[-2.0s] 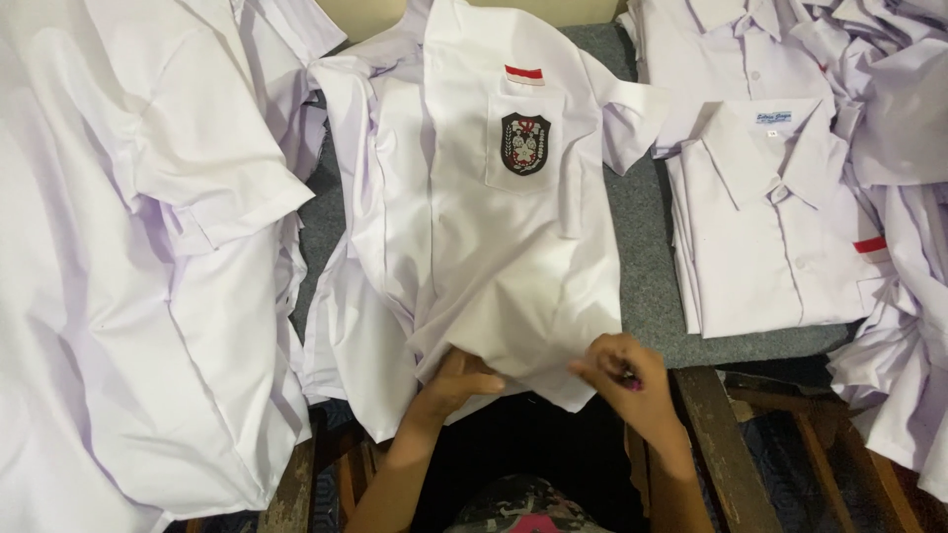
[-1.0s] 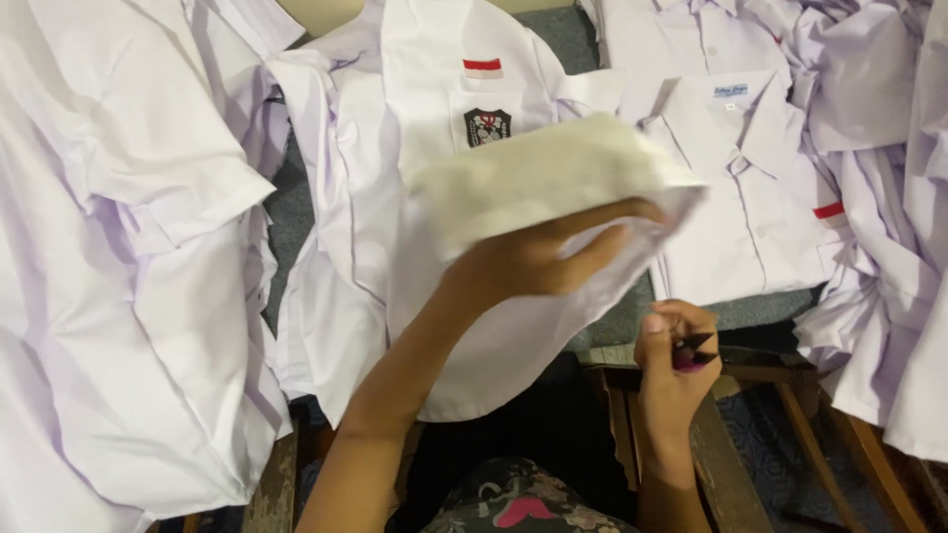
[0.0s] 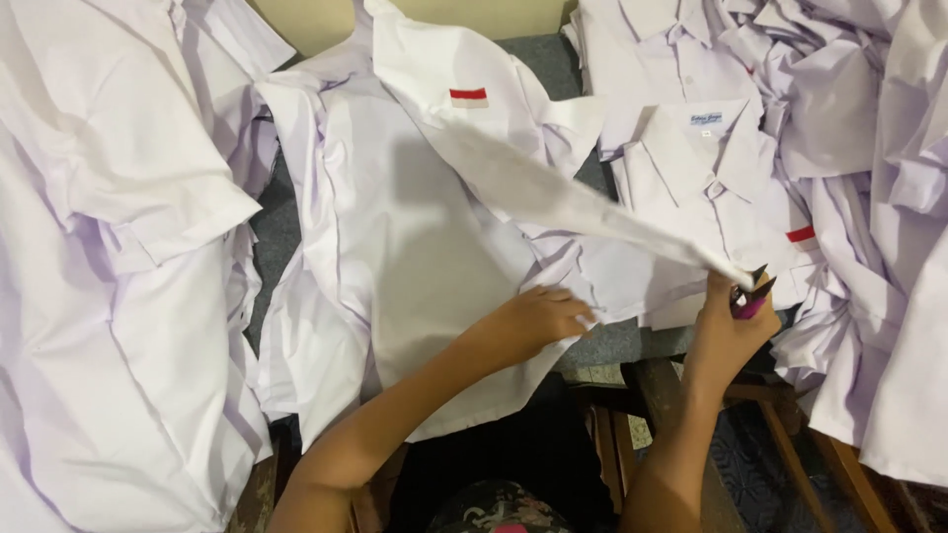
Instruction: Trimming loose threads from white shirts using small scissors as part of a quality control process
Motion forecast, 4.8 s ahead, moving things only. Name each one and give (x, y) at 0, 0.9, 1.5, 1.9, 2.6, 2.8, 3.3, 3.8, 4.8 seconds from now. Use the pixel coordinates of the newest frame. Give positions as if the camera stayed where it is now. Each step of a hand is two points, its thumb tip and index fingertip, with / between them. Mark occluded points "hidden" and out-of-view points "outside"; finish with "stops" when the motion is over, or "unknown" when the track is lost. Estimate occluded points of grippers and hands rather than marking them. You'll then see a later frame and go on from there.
black and pink thread snips: (749, 298) (594, 358) (579, 323) (673, 298) (659, 336) (630, 336) (640, 331) (642, 337) (658, 343)
left hand: (557, 329)/(579, 336) (416, 345)/(417, 324) (440, 328)/(431, 326) (462, 299)/(452, 298) (553, 324)/(550, 316) (566, 346)/(563, 316) (526, 340)/(533, 338) (580, 344)/(568, 340) (594, 417)/(601, 403)
right hand: (723, 257)/(719, 288) (559, 359)/(559, 354) (542, 334)/(576, 304) (623, 279)/(659, 276) (624, 307)/(644, 322) (601, 322)/(616, 338) (604, 313)/(618, 338) (601, 318)/(619, 339) (616, 335)/(636, 350)

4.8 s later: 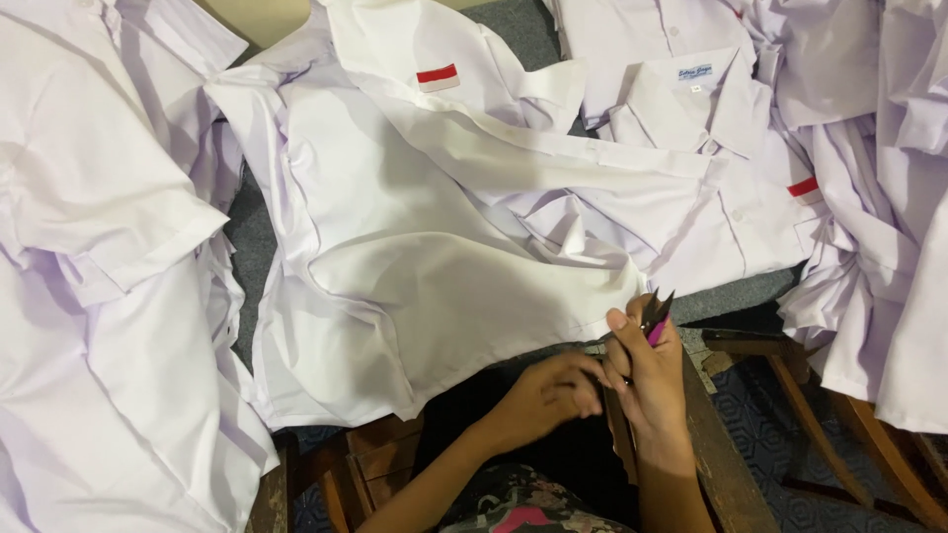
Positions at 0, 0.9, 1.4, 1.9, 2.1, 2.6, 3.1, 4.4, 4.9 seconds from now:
white short-sleeved shirt with pocket badge: (422, 212) (419, 211) (418, 210) (419, 218) (431, 222) (426, 229) (429, 225) (418, 246) (424, 254)
black and pink thread snips: (655, 320) (628, 401) (642, 383) (693, 317) (713, 285) (730, 273) (730, 331) (629, 334) (540, 377)
left hand: (596, 400)/(602, 384) (544, 349)/(530, 386) (537, 346)/(504, 386) (438, 355)/(482, 326) (366, 393)/(401, 343) (219, 462)/(228, 389) (341, 414)/(347, 385) (236, 431)/(249, 377) (285, 492)/(291, 461)
right hand: (611, 316)/(633, 329) (573, 361)/(569, 356) (589, 360)/(613, 345) (660, 288)/(659, 274) (677, 261)/(673, 248) (697, 245)/(699, 244) (695, 291)/(710, 297) (578, 318)/(583, 303) (514, 389)/(511, 382)

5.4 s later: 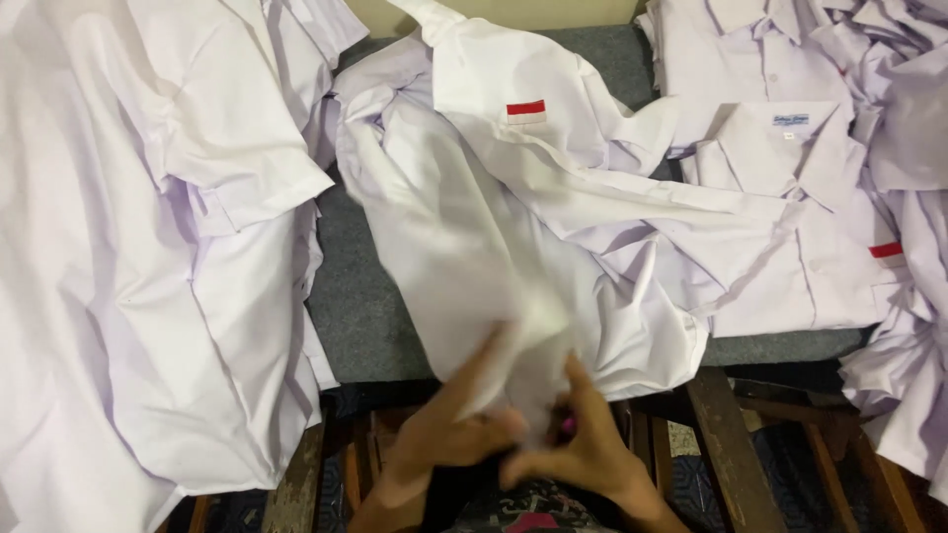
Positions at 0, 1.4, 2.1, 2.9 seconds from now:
white short-sleeved shirt with pocket badge: (518, 230) (481, 224) (477, 230) (474, 231)
black and pink thread snips: (564, 423) (634, 277) (665, 278) (681, 279)
left hand: (491, 417)/(487, 336) (315, 263)/(292, 247) (360, 293)/(356, 260) (352, 314)/(352, 290)
right hand: (531, 459)/(540, 369) (615, 273)/(623, 252) (664, 285)/(681, 251) (630, 377)/(636, 394)

